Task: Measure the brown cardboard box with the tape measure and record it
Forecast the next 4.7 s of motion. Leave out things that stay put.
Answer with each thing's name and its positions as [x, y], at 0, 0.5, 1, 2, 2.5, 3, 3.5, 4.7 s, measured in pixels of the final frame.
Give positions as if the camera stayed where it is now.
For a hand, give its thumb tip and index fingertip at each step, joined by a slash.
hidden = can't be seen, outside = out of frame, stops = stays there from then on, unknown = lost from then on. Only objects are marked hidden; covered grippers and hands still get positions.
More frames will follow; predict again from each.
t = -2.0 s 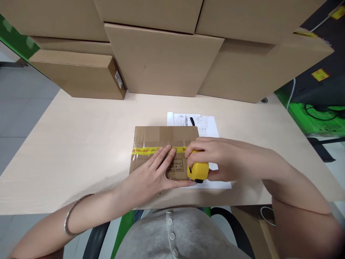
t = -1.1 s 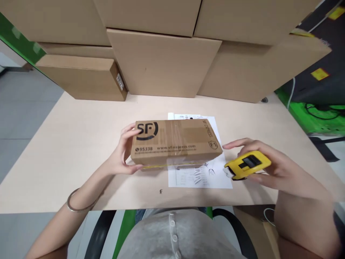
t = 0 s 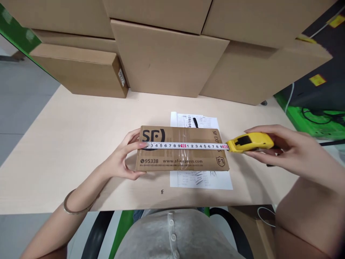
small brown SF cardboard box with yellow tape: [182, 150] [181, 149] [175, 146] [174, 155] [173, 159] stops
yellow tape measure: [252, 142] [230, 141] [160, 146] [175, 166] stops
black pen: [196, 123] [196, 123] [196, 124] [197, 125] [236, 116] [233, 121] stops
left hand: [144, 173]/[146, 145] [143, 172]/[144, 143] [145, 166]/[142, 129] unknown
right hand: [246, 150]/[242, 136] [224, 154]/[222, 135] [159, 161]/[149, 139] [201, 125]/[209, 132] [214, 118]/[221, 122] [210, 124]/[217, 128] stops

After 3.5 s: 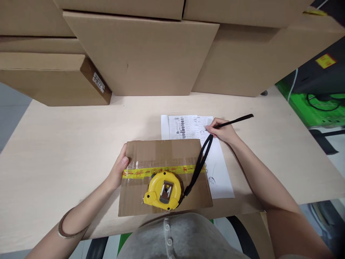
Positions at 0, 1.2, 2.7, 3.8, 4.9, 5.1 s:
yellow tape measure: [164, 191] [164, 191] [164, 191] [164, 191] [202, 165] [229, 164]
black pen: [230, 122] [231, 122] [232, 122] [189, 130] stops
left hand: [128, 154]/[138, 145] [126, 155]/[137, 143] [124, 156]/[137, 144] [110, 164]/[128, 142] [128, 170]/[137, 153] [128, 169]/[137, 153]
right hand: [203, 127]/[213, 130] [203, 128]/[214, 131] [206, 127]/[215, 129] [198, 155]/[196, 129] [203, 177]/[193, 160] [229, 173]/[224, 157]

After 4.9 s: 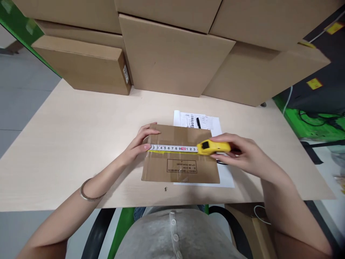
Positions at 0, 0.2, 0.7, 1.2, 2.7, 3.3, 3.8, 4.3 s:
small brown SF cardboard box with yellow tape: [181, 153] [181, 153] [181, 153] [185, 154] [185, 154] [187, 150] [189, 146] [188, 150]
yellow tape measure: [214, 147] [236, 151] [213, 145] [205, 157] [213, 145] [227, 138] [255, 167] [164, 137]
left hand: [150, 146]/[158, 134] [150, 146]/[157, 133] [146, 143]/[157, 132] [158, 160]/[167, 129] [178, 176]/[216, 184] unknown
right hand: [214, 157]/[208, 141] [235, 158]/[232, 144] [209, 155]/[205, 135] [206, 162]/[198, 157] [220, 146]/[207, 146] [229, 135]/[227, 138] [253, 176]/[247, 160] [160, 150]/[152, 133]

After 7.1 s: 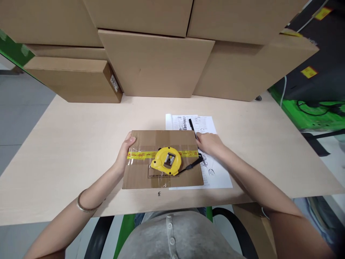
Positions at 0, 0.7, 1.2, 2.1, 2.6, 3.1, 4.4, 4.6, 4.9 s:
black pen: [193, 129] [229, 124] [226, 129] [224, 128] [224, 129] [224, 129] stops
right hand: [191, 135]/[199, 140] [208, 123]/[212, 127] [201, 129]/[209, 131] stops

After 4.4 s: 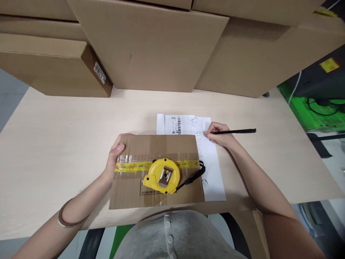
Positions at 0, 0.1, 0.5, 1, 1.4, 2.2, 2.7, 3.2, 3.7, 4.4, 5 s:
yellow tape measure: [163, 176] [163, 176] [163, 176] [163, 176] [163, 176] [115, 166] [218, 158] [221, 160] [123, 178] [189, 188] [182, 121]
black pen: [231, 132] [231, 132] [231, 131] [205, 126] [197, 138] stops
left hand: [125, 143]/[131, 141] [125, 143]/[131, 140] [125, 143]/[132, 139] [125, 141]/[124, 128] [108, 153]/[127, 148] [97, 153]/[127, 139] [118, 161]/[127, 147] [118, 159]/[127, 147] unknown
right hand: [201, 134]/[210, 135] [201, 134]/[211, 135] [201, 133]/[211, 134] [198, 132]/[212, 140] [191, 141]/[191, 138] [113, 177]/[104, 156] [208, 168]/[206, 150] [207, 170]/[206, 152] [131, 179]/[113, 179] [194, 188]/[180, 193] [181, 129]/[174, 122]

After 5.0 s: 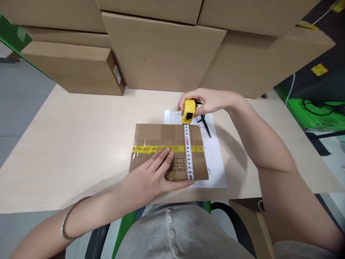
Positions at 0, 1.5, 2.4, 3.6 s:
small brown SF cardboard box with yellow tape: [169, 152] [168, 150] [173, 147] [177, 143]
yellow tape measure: [189, 111] [222, 138] [143, 130] [247, 138]
left hand: [163, 178]/[195, 179] [131, 132]/[145, 128] [142, 171]/[121, 124] [142, 170]/[140, 140]
right hand: [188, 118]/[181, 113] [216, 139]/[214, 139] [144, 146]/[138, 122] [239, 149]/[238, 129]

